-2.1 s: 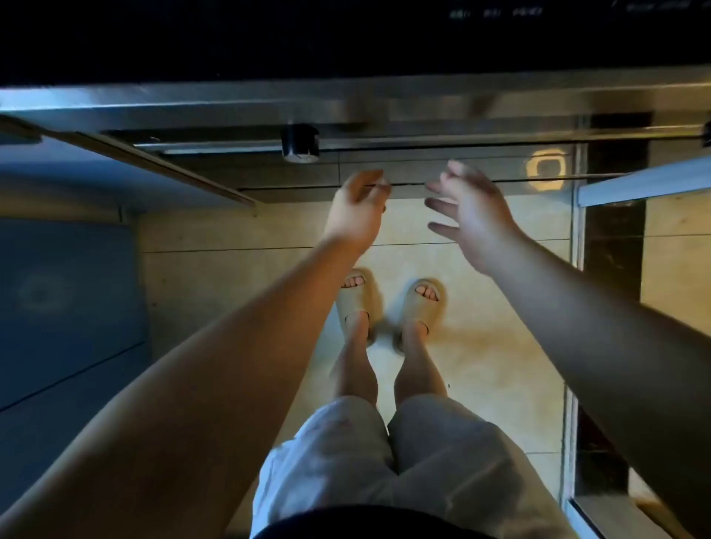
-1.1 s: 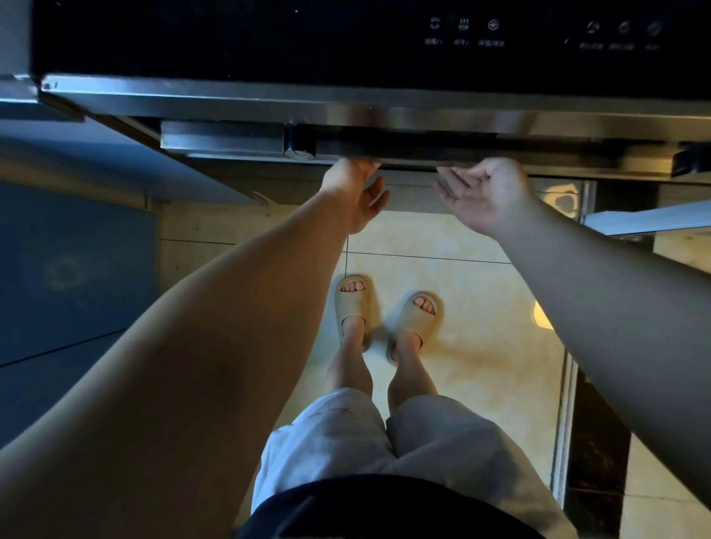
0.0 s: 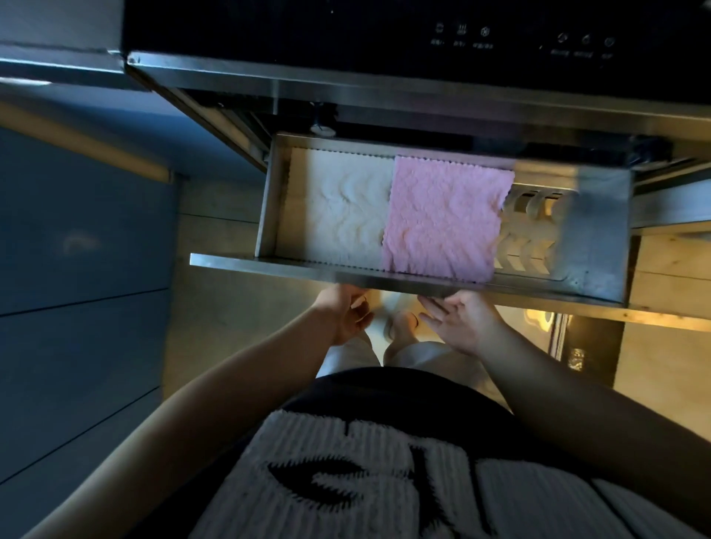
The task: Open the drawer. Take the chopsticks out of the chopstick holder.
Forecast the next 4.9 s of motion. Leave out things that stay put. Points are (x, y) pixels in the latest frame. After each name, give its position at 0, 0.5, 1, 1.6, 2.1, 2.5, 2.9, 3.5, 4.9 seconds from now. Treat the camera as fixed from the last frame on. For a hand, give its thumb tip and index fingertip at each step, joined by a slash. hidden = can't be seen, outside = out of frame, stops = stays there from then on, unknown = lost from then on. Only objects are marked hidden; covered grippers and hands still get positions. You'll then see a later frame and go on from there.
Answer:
stainless steel drawer: (444, 228) (442, 220) (357, 157) stops
left hand: (366, 296)/(368, 288) (355, 287)/(363, 292) (298, 314)/(280, 292) outside outside outside outside outside outside
right hand: (444, 306)/(430, 291) (437, 274)/(423, 279) (344, 299)/(321, 258) outside outside outside outside outside outside

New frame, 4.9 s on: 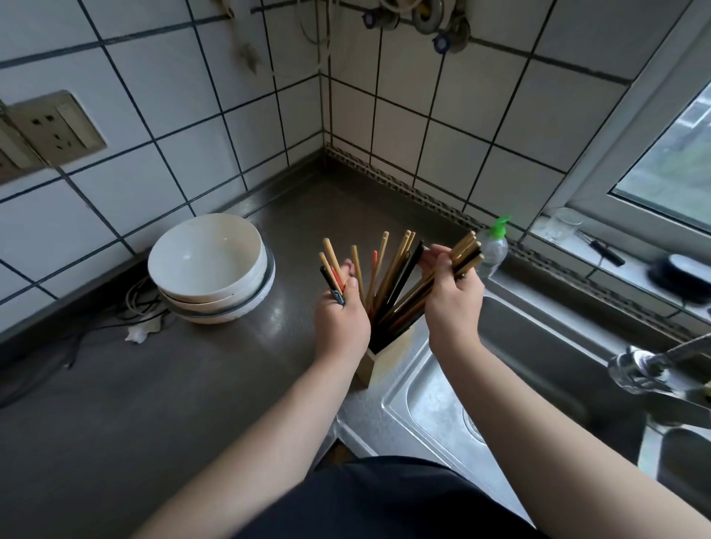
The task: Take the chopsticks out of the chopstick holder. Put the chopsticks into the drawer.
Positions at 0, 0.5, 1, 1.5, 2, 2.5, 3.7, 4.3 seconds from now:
small bunch of multicolored chopsticks: (342, 295) (345, 291) (439, 342) outside outside hidden hidden outside
large bunch of multicolored chopsticks: (431, 287) (505, 280) outside outside hidden hidden hidden hidden
left hand: (349, 275)/(358, 265) (354, 271)/(346, 239) (477, 334)/(476, 284) outside outside unknown
right hand: (446, 255)/(431, 248) (558, 246)/(540, 235) outside outside unknown

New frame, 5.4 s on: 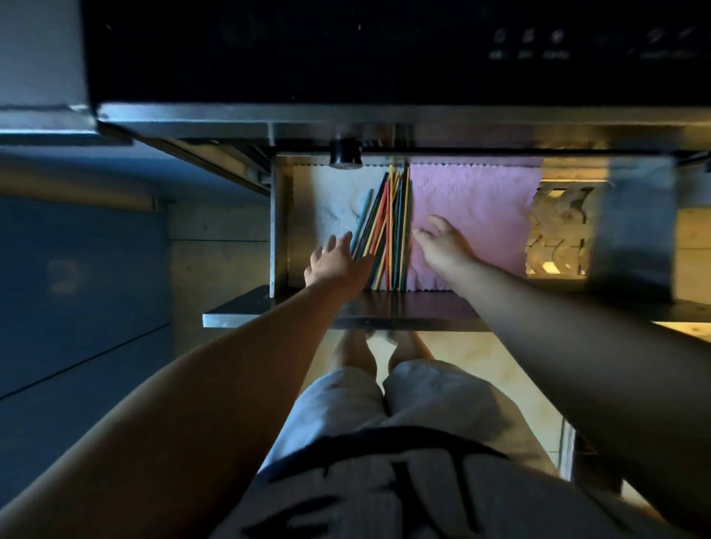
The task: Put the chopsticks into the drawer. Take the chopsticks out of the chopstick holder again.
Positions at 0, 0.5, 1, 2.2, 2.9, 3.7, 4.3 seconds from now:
left hand: (370, 252)/(348, 230) (351, 272)/(328, 218) (286, 410)/(240, 335) outside outside outside outside
right hand: (416, 225)/(430, 212) (433, 260)/(430, 212) (403, 341)/(364, 284) outside outside outside outside

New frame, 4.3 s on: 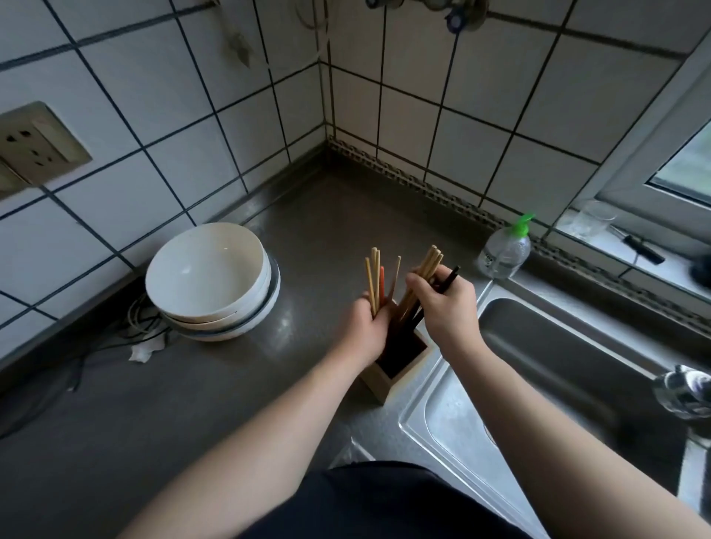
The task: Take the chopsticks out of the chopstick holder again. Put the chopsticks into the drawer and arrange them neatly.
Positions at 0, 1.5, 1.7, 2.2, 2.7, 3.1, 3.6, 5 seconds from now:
bunch of wooden and red chopsticks: (379, 295) (345, 370) (363, 473) outside hidden hidden hidden outside
bunch of wooden and black chopsticks: (420, 295) (624, 475) outside outside hidden hidden hidden hidden
left hand: (395, 299)/(395, 306) (367, 350)/(396, 345) (394, 450)/(427, 454) outside unknown
right hand: (409, 274)/(408, 279) (654, 421)/(619, 394) outside outside unknown

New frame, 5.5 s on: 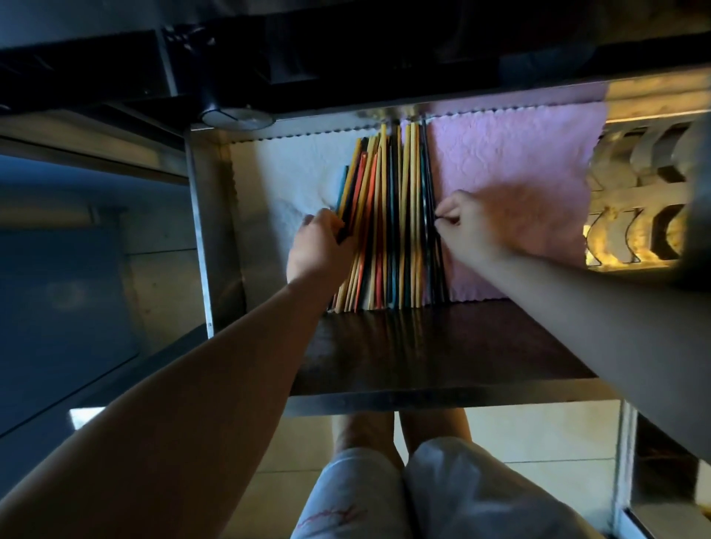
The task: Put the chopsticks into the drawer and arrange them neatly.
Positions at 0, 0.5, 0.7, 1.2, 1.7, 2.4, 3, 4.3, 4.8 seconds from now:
bunch of plain wooden chopsticks: hidden hidden hidden hidden hidden (357, 216) (361, 223) (337, 221) (358, 219)
left hand: (350, 237)/(340, 225) (346, 240)/(343, 243) (344, 241)/(342, 241) (339, 236)/(335, 231) (338, 232)/(336, 221) (357, 230)/(351, 235) (364, 242)/(361, 250) (337, 236)/(347, 232) (362, 224)/(357, 220)
right hand: (441, 220)/(438, 214) (415, 239)/(409, 227) (434, 230)/(433, 219) (411, 218)/(424, 213) (432, 209)/(429, 221) (423, 215)/(419, 223) (419, 223)/(424, 224) (420, 199)/(424, 205) (409, 204)/(415, 223)

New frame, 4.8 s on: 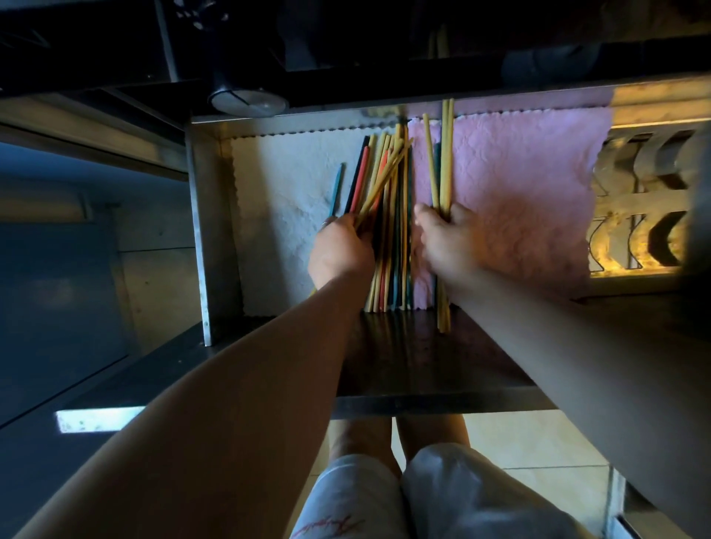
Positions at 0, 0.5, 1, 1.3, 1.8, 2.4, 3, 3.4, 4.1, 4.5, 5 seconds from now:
bunch of plain wooden chopsticks: (361, 219) (361, 215) (314, 222) (299, 222) (295, 226) (344, 223) (358, 219) (353, 220) (351, 221) (344, 222) (343, 218)
bunch of plain wooden chopsticks: (443, 217) (440, 215) (391, 218) (379, 217) (370, 217) (419, 224) (451, 224) (455, 222) (444, 215) (427, 215) (422, 215)
left hand: (365, 224)/(359, 220) (362, 232)/(352, 233) (322, 219)/(326, 236) (302, 223)/(313, 231) (304, 240)/(315, 231) (364, 230)/(360, 236) (368, 234)/(363, 239) (360, 231)/(362, 235) (361, 222)/(361, 230) (361, 221)/(352, 244) (359, 221)/(347, 241)
right hand: (414, 204)/(420, 224) (413, 208)/(416, 226) (368, 203)/(366, 224) (362, 212)/(374, 220) (346, 215)/(360, 221) (398, 212)/(397, 232) (430, 208)/(431, 226) (436, 206)/(429, 227) (411, 214)/(428, 212) (409, 217)/(418, 218) (403, 219)/(424, 212)

